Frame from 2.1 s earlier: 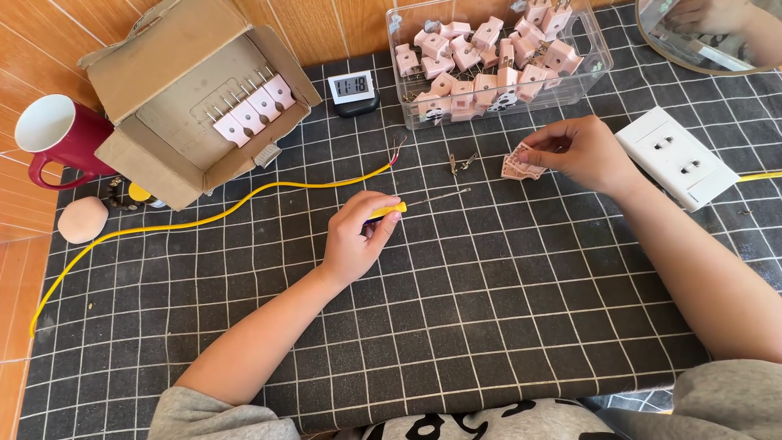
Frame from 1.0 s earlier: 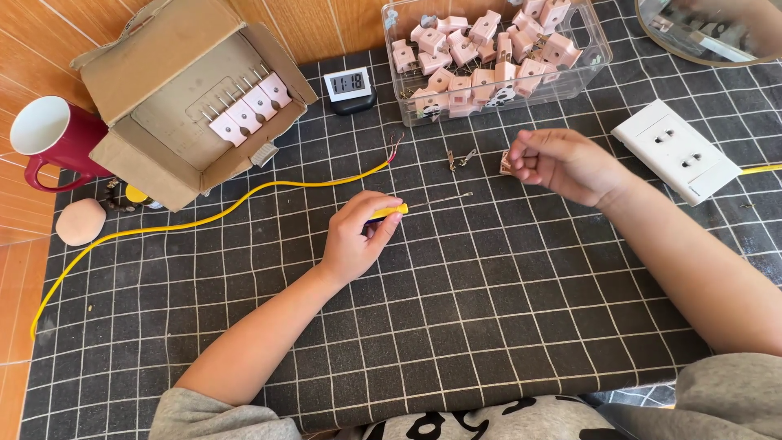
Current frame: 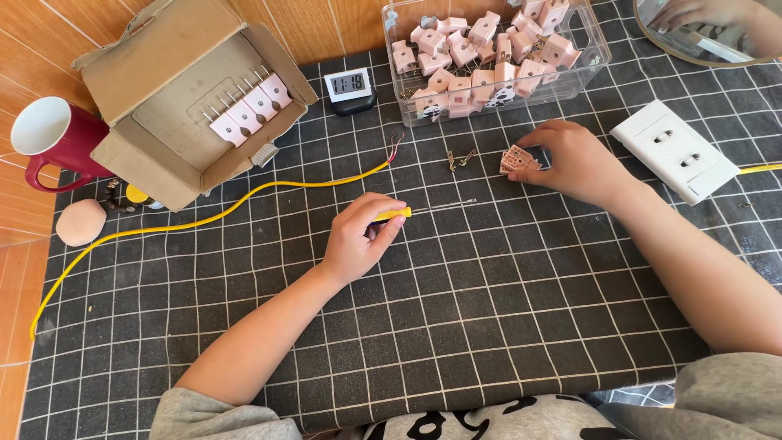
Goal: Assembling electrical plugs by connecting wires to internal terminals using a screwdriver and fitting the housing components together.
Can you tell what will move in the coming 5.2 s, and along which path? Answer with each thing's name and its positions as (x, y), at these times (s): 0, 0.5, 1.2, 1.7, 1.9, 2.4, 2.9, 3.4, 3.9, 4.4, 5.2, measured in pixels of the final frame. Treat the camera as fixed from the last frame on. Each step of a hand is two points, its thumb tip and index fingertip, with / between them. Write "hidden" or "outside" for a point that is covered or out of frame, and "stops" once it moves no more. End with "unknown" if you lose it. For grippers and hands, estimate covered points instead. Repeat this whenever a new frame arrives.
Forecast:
open pink plug housing: (519, 161) (519, 163) (528, 148) (535, 143) stops
metal plug prong with screw: (467, 158) (467, 158) (467, 158) (466, 175) (465, 182) (464, 200) (466, 210) (467, 204) (475, 198) (478, 196) (482, 192)
right hand: (514, 177)/(522, 146) (512, 179)/(514, 150) (522, 163)/(533, 138) (473, 185)/(446, 162) (478, 194)/(450, 176) (478, 220)/(471, 201) (473, 207)/(474, 204) (478, 208)/(474, 203) (482, 194)/(472, 191) stops

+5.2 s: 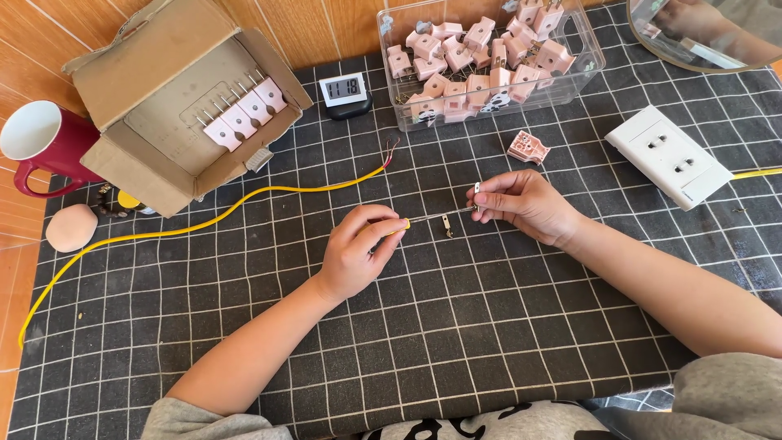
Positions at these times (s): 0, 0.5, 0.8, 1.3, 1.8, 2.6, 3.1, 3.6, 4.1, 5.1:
left hand: (400, 226)/(407, 223) (404, 228)/(407, 215) (399, 225)/(403, 210) (400, 223)/(405, 206) (400, 226)/(406, 216) stops
right hand: (478, 198)/(470, 193) (475, 196)/(473, 191) (474, 197)/(472, 191) (476, 194)/(473, 189) (475, 194)/(473, 188) (476, 192)/(472, 184) (472, 197)/(470, 189) (474, 199)/(468, 190) (464, 228)/(456, 225) (459, 239)/(458, 236)

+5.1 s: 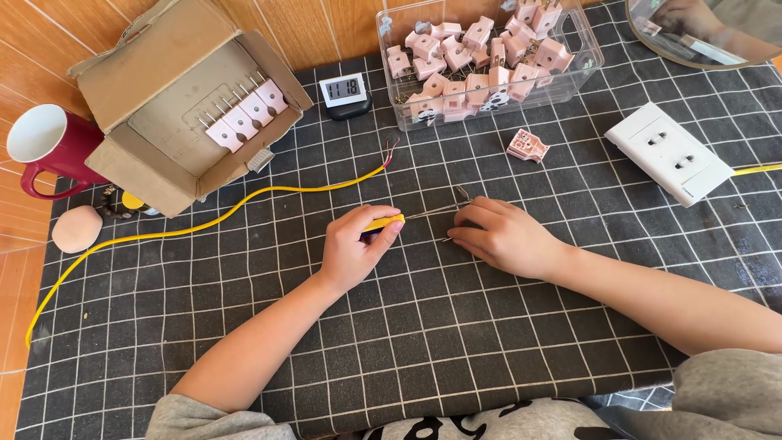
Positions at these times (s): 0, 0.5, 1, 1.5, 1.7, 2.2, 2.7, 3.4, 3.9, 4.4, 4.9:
metal plug prong with screw: (450, 237) (473, 190) stops
left hand: (400, 222)/(400, 213) (395, 219)/(398, 206) (395, 220)/(402, 214) (398, 223)/(407, 214) (401, 224)/(409, 214) (398, 222)/(404, 201) (399, 220)/(401, 205) (394, 224)/(403, 208) (397, 223)/(406, 215) (403, 225)/(403, 201) (399, 222)/(400, 196)
right hand: (459, 238)/(458, 234) (479, 191)/(477, 187) (478, 193)/(475, 188) (478, 199)/(478, 195) (478, 200)/(478, 195) (484, 196)/(482, 190) stops

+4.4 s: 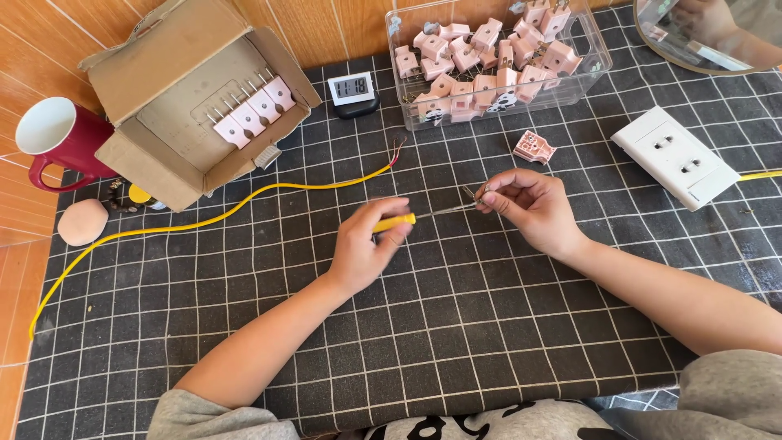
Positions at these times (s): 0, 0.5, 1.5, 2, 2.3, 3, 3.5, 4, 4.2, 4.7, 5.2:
yellow-handled screwdriver: (408, 219) (409, 215) (439, 264) (439, 264) (439, 264) (439, 264) (439, 264) (439, 263) (436, 246) (405, 213) (405, 219)
yellow cable with stripped end: (205, 224) (205, 224) (205, 224) (222, 250) (243, 254) (247, 256) (247, 260) (256, 257) stops
metal plug prong with screw: (480, 194) (482, 190) (489, 183) (484, 186) (478, 197) (473, 211) (474, 208) (501, 167) (496, 170) (486, 186) (482, 192)
left hand: (409, 223)/(409, 199) (405, 220)/(407, 194) (371, 193)/(369, 174) (382, 207)/(386, 198) (413, 234)/(425, 226) (418, 248)/(429, 243) (420, 251)/(431, 246) (431, 267)/(425, 252) (426, 257)/(430, 240) (401, 220)/(402, 206) (398, 220)/(402, 216)
right hand: (486, 196)/(486, 191) (488, 194)/(488, 188) (489, 182)/(489, 180) (485, 187)/(483, 185) (480, 197)/(478, 195) (475, 213)/(470, 205) (475, 208)/(470, 207) (506, 164)/(498, 164) (500, 168)/(494, 167) (487, 185)/(483, 183) (484, 192)/(480, 190)

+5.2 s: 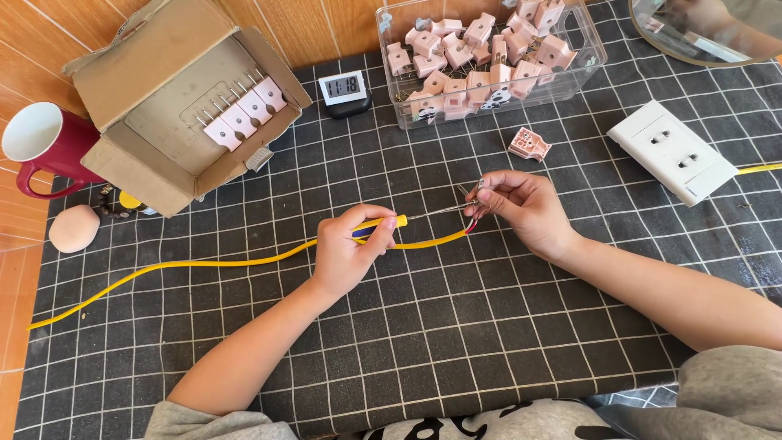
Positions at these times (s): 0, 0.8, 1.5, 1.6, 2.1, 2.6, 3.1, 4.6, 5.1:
yellow-handled screwdriver: (400, 221) (403, 222) (408, 226) (410, 229) (418, 260) (414, 257) stops
metal plug prong with screw: (478, 192) (476, 194) (481, 195) (480, 195) (477, 191) (466, 181) (461, 178) (459, 185) (458, 187)
left hand: (393, 223)/(397, 218) (401, 228)/(408, 215) (406, 234)/(413, 220) (407, 237)/(415, 223) (423, 256)/(420, 248) (415, 251)/(416, 242) (412, 245)/(412, 237) (408, 248)/(412, 237) (416, 248)/(417, 240)
right hand: (480, 192)/(476, 189) (479, 196)/(475, 193) (480, 195)/(478, 194) (481, 194)/(478, 193) (483, 190)/(476, 188) (484, 199)/(476, 190) (476, 203)/(472, 204) (472, 212)/(470, 217) (482, 209)/(486, 224)

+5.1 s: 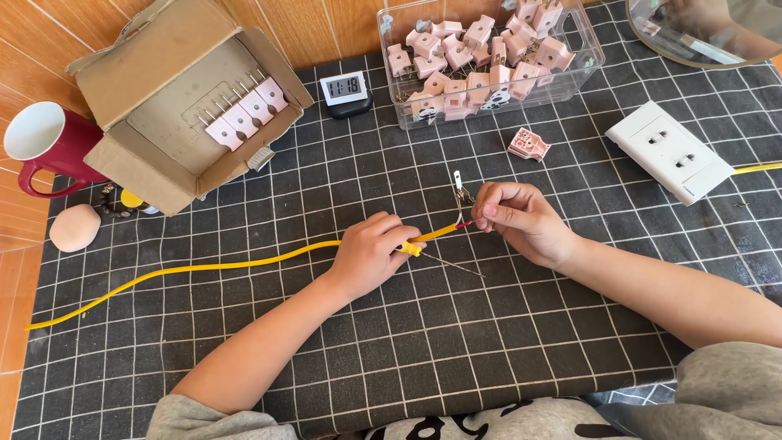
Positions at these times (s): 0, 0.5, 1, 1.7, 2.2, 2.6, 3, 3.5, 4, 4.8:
yellow-handled screwdriver: (413, 251) (414, 254) (408, 247) (411, 251) (413, 253) (414, 255) (410, 247) (408, 241) (402, 210) (397, 220)
metal plug prong with screw: (458, 186) (463, 195) (448, 166) (458, 174) (462, 178) (463, 180) (457, 175) (455, 173) (458, 180) (457, 183)
left hand: (416, 246)/(418, 238) (415, 250)/(418, 241) (414, 242)/(414, 233) (414, 249)/(417, 238) (418, 247)/(418, 241) (417, 250)/(419, 243) (413, 247)/(414, 235) (408, 244)/(413, 222) (399, 219)/(404, 203) (391, 219)/(395, 218)
right hand: (482, 206)/(486, 221) (477, 220)/(483, 229) (476, 193)/(472, 180) (480, 195)/(475, 182) (480, 187)/(477, 184) (480, 188)/(474, 183) (485, 180)/(477, 181) (484, 187)/(478, 185) (482, 195)/(474, 190) (479, 200)/(476, 195)

